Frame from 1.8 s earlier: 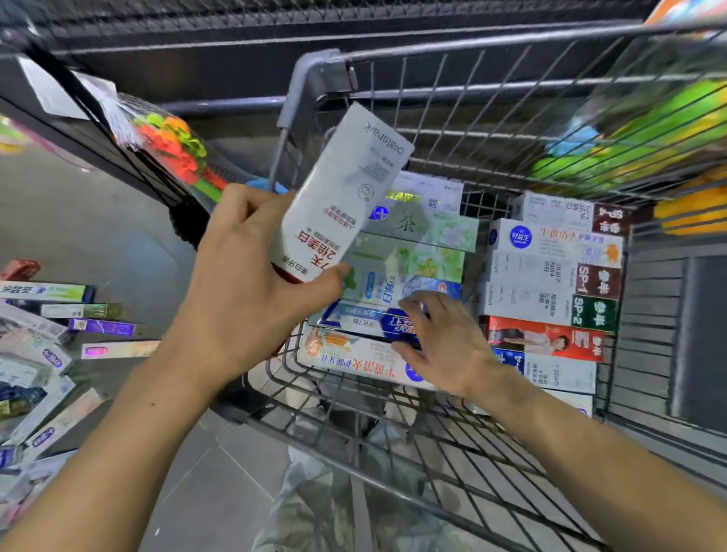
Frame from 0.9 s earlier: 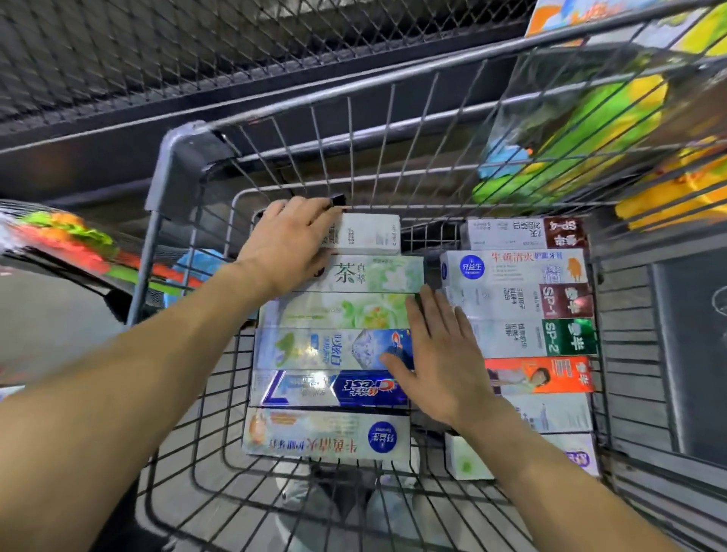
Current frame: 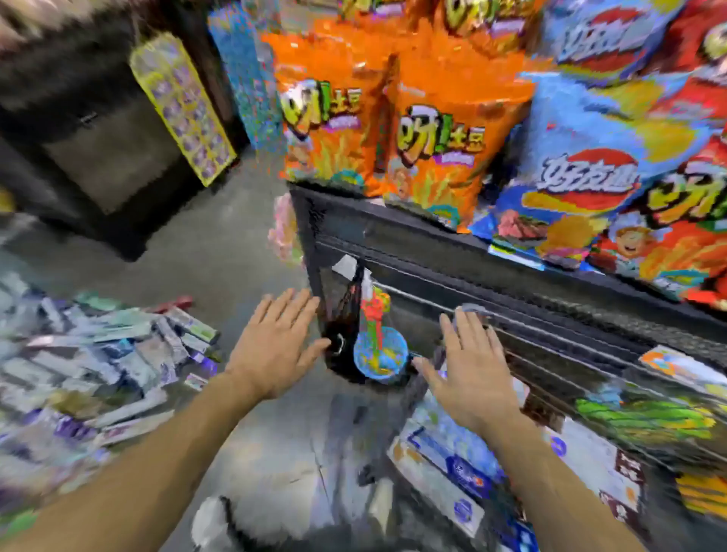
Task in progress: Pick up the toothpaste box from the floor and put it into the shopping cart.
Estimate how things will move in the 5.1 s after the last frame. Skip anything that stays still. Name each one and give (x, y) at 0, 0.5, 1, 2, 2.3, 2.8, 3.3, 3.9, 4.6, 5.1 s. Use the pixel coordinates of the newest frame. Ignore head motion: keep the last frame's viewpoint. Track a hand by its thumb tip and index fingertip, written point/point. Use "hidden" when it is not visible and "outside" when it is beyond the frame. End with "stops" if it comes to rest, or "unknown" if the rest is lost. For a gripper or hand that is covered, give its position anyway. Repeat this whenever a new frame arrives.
white and pink tea toothpaste box: (134, 427) (134, 427) (134, 427) (195, 397) (209, 378) (238, 371) (206, 379) (72, 310) (90, 361) (656, 491)
purple and white holographic toothpaste box: (202, 361) (202, 361) (202, 361) (202, 361) (202, 361) (213, 370) (184, 385) (48, 337) (99, 289) (453, 360)
left hand: (325, 339)/(308, 312) (7, 403)/(8, 394) (111, 415)/(101, 402) (164, 403)/(157, 388) (196, 383)/(186, 376) (223, 366)/(214, 371) (186, 380)/(190, 380) (46, 319)/(59, 322) (87, 257)/(163, 266) (483, 347)/(477, 343)
right hand: (418, 355)/(446, 325) (123, 352)/(171, 323) (158, 394)/(176, 366) (211, 396)/(215, 385) (224, 378)/(224, 369) (248, 366)/(249, 369) (215, 373)/(216, 376) (90, 312)/(107, 315) (144, 359)/(203, 351) (563, 496)/(640, 466)

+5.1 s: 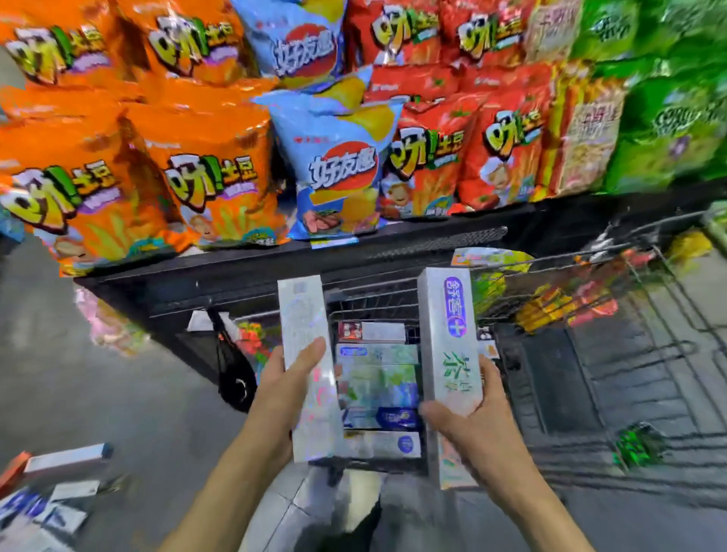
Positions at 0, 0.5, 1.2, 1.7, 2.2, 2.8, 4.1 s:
white and pink tea toothpaste box: (452, 373) (406, 352) (377, 346) (379, 347) (376, 346) (376, 346) hidden
purple and white holographic toothpaste box: (310, 366) (333, 334) (339, 345) (370, 341) (371, 368) (373, 371) hidden
left hand: (324, 344)/(323, 340) (337, 322)/(332, 320) (346, 338)/(341, 335) (374, 355)/(364, 350) (369, 385)/(371, 357) (371, 381)/(376, 350) outside
right hand: (413, 414)/(452, 355) (402, 377)/(407, 347) (393, 362)/(393, 341) (399, 360)/(406, 340) (408, 352)/(410, 332) (409, 349)/(411, 330) outside/(14, 470)

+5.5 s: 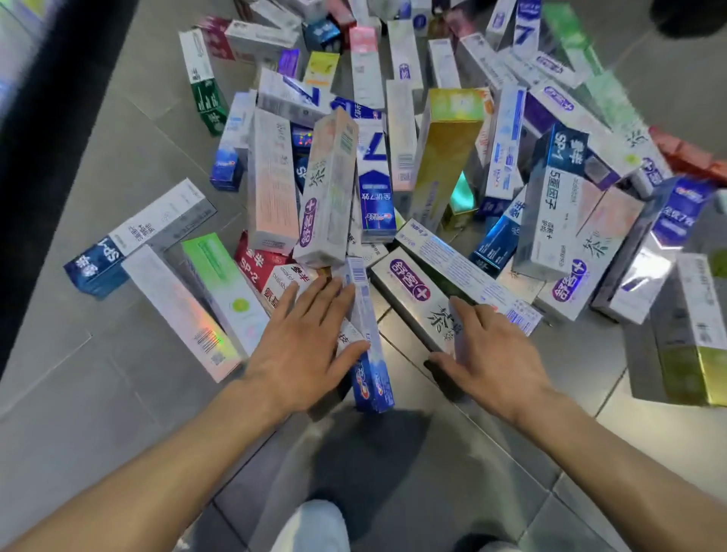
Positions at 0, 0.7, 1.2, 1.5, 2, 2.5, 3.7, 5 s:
white and pink tea toothpaste box: (429, 310) (437, 324) (426, 299) (457, 222) hidden hidden hidden hidden
green and white lime toothpaste box: (229, 294) (235, 321) (232, 307) (284, 271) hidden hidden hidden hidden
left hand: (364, 338)/(347, 288) (278, 303)/(218, 296) (234, 313)/(243, 301) (281, 270)/(311, 266) unknown
right hand: (430, 351)/(454, 298) (419, 335)/(454, 311) (408, 310)/(436, 282) (426, 228)/(472, 203) unknown

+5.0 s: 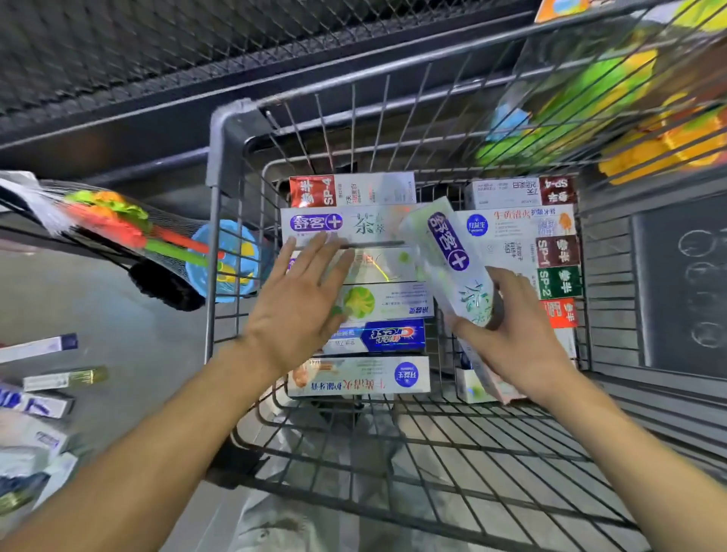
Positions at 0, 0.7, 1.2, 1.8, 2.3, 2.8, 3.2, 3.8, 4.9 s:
white and pink tea toothpaste box: (466, 296) (356, 357) (361, 337) (370, 336) stops
blue and white Crest 7 toothpaste box: (32, 402) (32, 402) (32, 402) (32, 402) (32, 402) (32, 402) (32, 402) (23, 390) outside
left hand: (345, 309)/(344, 247) (275, 284)/(230, 219) (272, 280)/(234, 219) (118, 326)/(108, 286) outside outside (35, 421)/(21, 423) (43, 390)/(21, 407) unknown
right hand: (447, 320)/(467, 275) (371, 386)/(353, 329) (374, 362)/(363, 308) (179, 297)/(199, 229) outside outside (61, 398)/(58, 377) (68, 380)/(69, 377) unknown

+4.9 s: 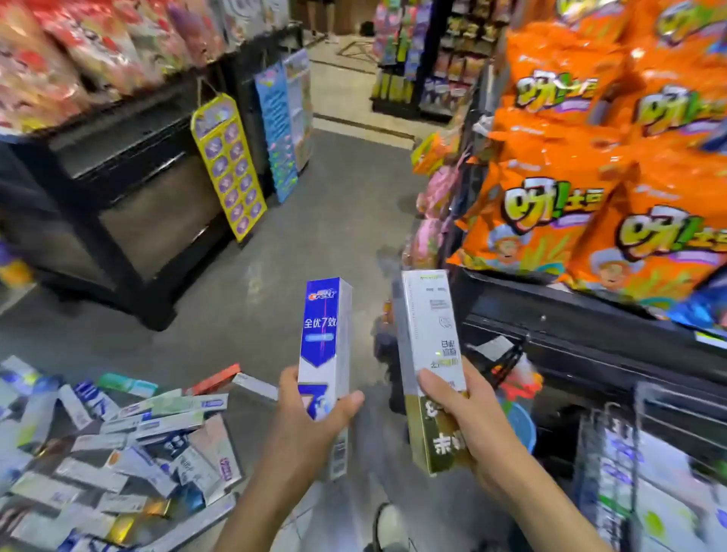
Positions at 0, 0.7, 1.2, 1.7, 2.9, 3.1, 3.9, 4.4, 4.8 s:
blue and white Crest 7 toothpaste box: (325, 370) outside outside (672, 465) (666, 475) (670, 484) outside outside outside
white and gold SP-3 toothpaste box: (432, 370) outside outside outside outside outside stops
left hand: (357, 398)/(325, 375) outside outside (688, 510)/(669, 491) (687, 516)/(659, 490) (685, 525)/(666, 501) outside outside outside
right hand: (412, 377)/(413, 360) outside outside outside outside outside outside outside outside

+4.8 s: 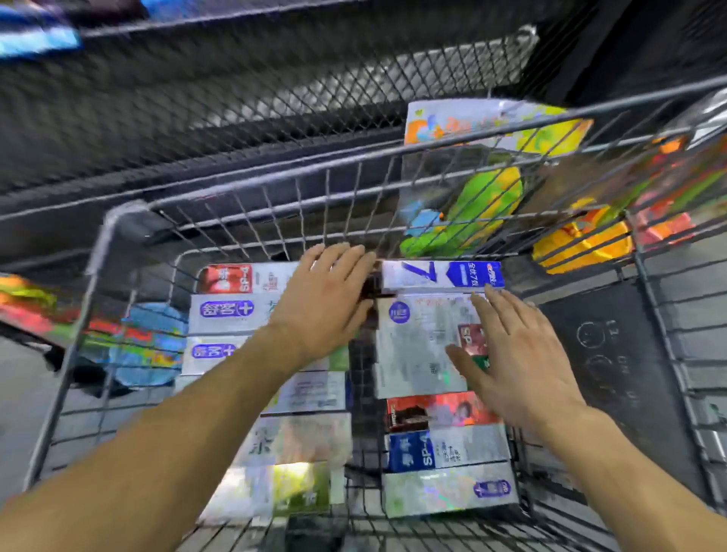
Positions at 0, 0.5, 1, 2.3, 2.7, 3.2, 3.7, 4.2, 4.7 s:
left hand: (365, 303)/(362, 261) outside outside outside outside outside outside outside outside
right hand: (452, 346)/(477, 303) outside outside outside outside outside outside outside outside

